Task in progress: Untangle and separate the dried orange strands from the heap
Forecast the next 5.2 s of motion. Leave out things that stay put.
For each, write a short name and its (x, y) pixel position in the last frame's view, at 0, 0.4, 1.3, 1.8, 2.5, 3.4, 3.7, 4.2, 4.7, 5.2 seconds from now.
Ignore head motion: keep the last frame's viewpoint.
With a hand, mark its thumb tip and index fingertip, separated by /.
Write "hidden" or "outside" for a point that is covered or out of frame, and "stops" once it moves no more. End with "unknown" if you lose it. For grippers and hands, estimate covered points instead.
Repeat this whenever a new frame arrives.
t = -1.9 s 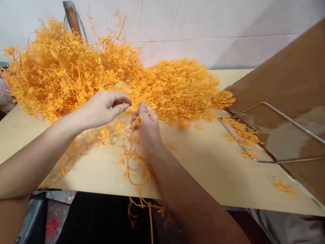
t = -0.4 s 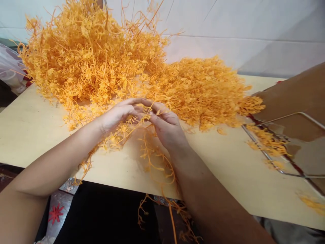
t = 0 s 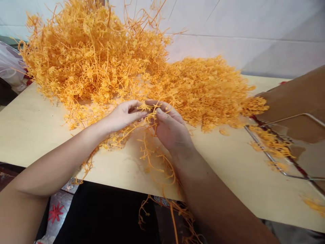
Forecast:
tangled orange branching strand: (149, 144) (149, 144) (156, 142) (149, 144) (146, 143) (141, 144) (150, 141) (149, 138) (148, 140) (159, 153)
left hand: (151, 114)/(149, 113) (150, 114)/(151, 116) (146, 116)/(144, 121) (157, 116)/(152, 124) (145, 99)/(139, 111) (126, 92)/(124, 99) (141, 115)/(141, 115) (155, 124)/(153, 118) unknown
right hand: (156, 109)/(149, 104) (152, 111)/(146, 111) (179, 96)/(173, 105) (152, 106)/(149, 114) (133, 123)/(143, 126) (140, 118)/(141, 125) (158, 102)/(159, 111) (153, 107)/(153, 108) (154, 105)/(156, 109) (148, 114)/(152, 119)

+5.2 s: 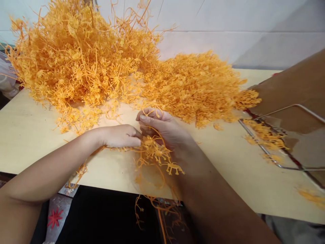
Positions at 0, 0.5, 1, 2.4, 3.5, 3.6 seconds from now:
tangled orange branching strand: (151, 152) (148, 144) (139, 142) (142, 141) (153, 143) (159, 142)
left hand: (136, 142)/(132, 145) (141, 125)/(140, 130) (138, 109)/(134, 114) (141, 108)/(136, 115) (132, 102)/(133, 102) (128, 100)/(130, 100)
right hand: (137, 114)/(143, 119) (143, 111)/(150, 108) (141, 106)/(149, 109) (145, 105)/(147, 111) (159, 104)/(167, 104) (167, 100)/(176, 101)

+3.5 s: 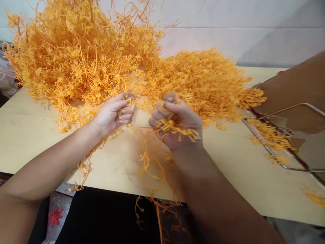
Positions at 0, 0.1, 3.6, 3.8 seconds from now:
tangled orange branching strand: (155, 144) (161, 142) (163, 144) (158, 149)
left hand: (134, 101)/(134, 101) (129, 98)/(131, 99) (183, 85)/(183, 89) (174, 106)/(167, 104)
right hand: (162, 103)/(170, 103) (170, 98)/(179, 100) (187, 85)/(190, 89) (179, 88)/(186, 90)

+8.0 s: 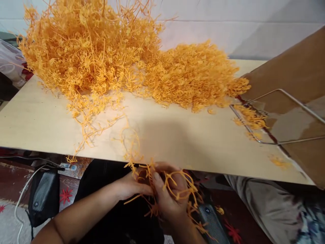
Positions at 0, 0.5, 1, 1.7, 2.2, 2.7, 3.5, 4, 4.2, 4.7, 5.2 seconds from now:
tangled orange branching strand: (155, 180) (137, 200) (130, 204) hidden hidden hidden hidden hidden hidden hidden hidden
long thin orange strand: hidden hidden hidden (172, 125) (163, 127) (160, 125) (145, 115) (147, 121) (149, 122) (147, 122) (150, 123)
left hand: (158, 196)/(165, 177) (130, 196)/(134, 198) (129, 208)/(128, 209) unknown
right hand: (150, 173)/(150, 169) (172, 234)/(151, 191) (107, 138)/(108, 133) (169, 107)/(177, 112) (154, 116)/(152, 116) (148, 115)/(145, 115) (127, 103)/(133, 104) (133, 104)/(132, 103) (130, 100)/(137, 107) (133, 101)/(138, 107) (134, 99)/(141, 105)

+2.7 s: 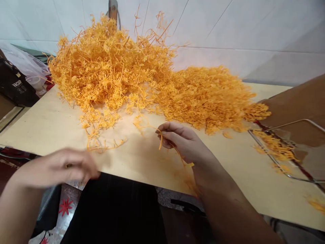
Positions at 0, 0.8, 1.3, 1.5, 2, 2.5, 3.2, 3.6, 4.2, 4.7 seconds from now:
long thin orange strand: (174, 146) (158, 132) (159, 139) (161, 140) (159, 140) (162, 141) (165, 141) (165, 137) (162, 141) (164, 142)
left hand: (92, 169)/(96, 169) (143, 113)/(144, 111) (143, 117)/(136, 125) (145, 121)/(140, 129) (142, 123)/(138, 127) (145, 122)/(143, 126) (152, 115)/(139, 125) (147, 117)/(146, 117) (151, 120)/(148, 119) (151, 115)/(146, 114)
right hand: (161, 134)/(158, 133) (140, 119)/(146, 120) (146, 120)/(144, 119) (144, 117)/(149, 124) (147, 118)/(151, 124) (147, 116)/(153, 122) (149, 115)/(150, 123) (169, 104)/(166, 114) (154, 115)/(154, 124) (142, 124)/(142, 121)

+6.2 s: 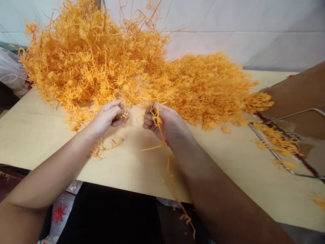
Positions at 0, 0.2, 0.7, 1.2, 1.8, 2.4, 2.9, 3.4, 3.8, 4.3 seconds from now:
long thin orange strand: (164, 142) (162, 144) (152, 147) (149, 145) (150, 145) (163, 147) (161, 146) (157, 145) (159, 147) (162, 145)
left hand: (125, 114)/(124, 113) (131, 125)/(137, 123) (152, 129)/(139, 130) (146, 126)/(138, 129) (137, 123)/(137, 125) (123, 118)/(127, 120) (136, 119)/(135, 117) (140, 122)/(137, 126) (142, 135)/(136, 140) (132, 107)/(130, 115)
right hand: (150, 103)/(148, 114) (151, 100)/(144, 113) (141, 109)/(136, 119) (138, 110)/(139, 121) (159, 99)/(147, 110) (155, 98)/(162, 125) (136, 115)/(144, 129) (138, 113)/(140, 118) (142, 111)/(146, 120) (139, 118)/(139, 123)

